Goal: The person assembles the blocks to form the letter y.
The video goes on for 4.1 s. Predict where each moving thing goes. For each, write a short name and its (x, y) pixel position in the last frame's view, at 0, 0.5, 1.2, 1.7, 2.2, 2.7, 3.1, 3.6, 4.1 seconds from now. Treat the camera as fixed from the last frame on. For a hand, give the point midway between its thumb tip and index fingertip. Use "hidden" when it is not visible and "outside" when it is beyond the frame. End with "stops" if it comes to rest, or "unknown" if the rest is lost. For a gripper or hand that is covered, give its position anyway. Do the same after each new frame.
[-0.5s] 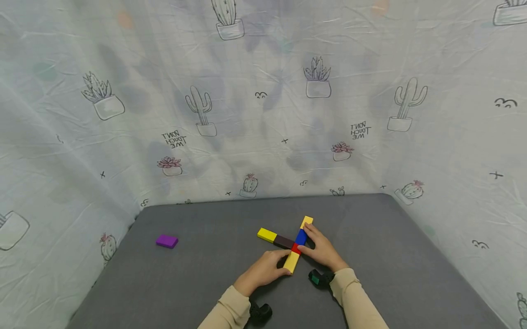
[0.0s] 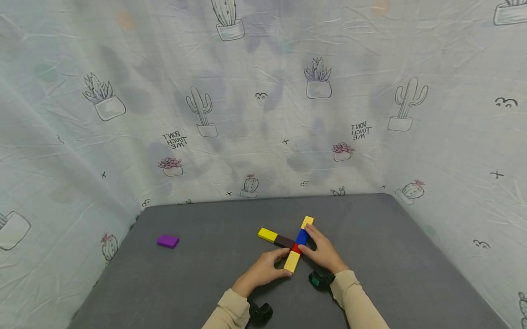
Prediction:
purple block: (168, 241) (168, 241) (168, 241) (168, 241) (168, 241) (167, 239) (164, 241) (168, 243) (196, 242)
left hand: (290, 263) (281, 263) (209, 250) (164, 252) (157, 244) (161, 242) (157, 242) (161, 245) (191, 243)
right hand: (299, 238) (294, 248) (294, 249) unknown

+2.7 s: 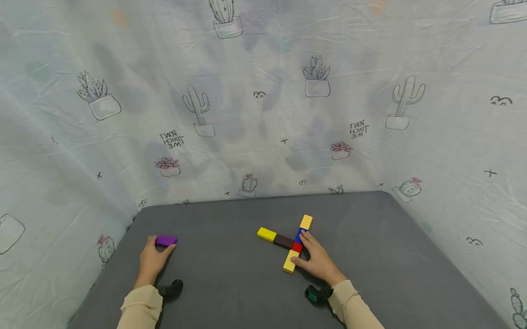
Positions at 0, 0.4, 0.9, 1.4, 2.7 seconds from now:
purple block: (166, 240) (162, 242) (167, 244) (195, 243) (281, 281)
left hand: (158, 243) (155, 244) (159, 246) (189, 244) (279, 279)

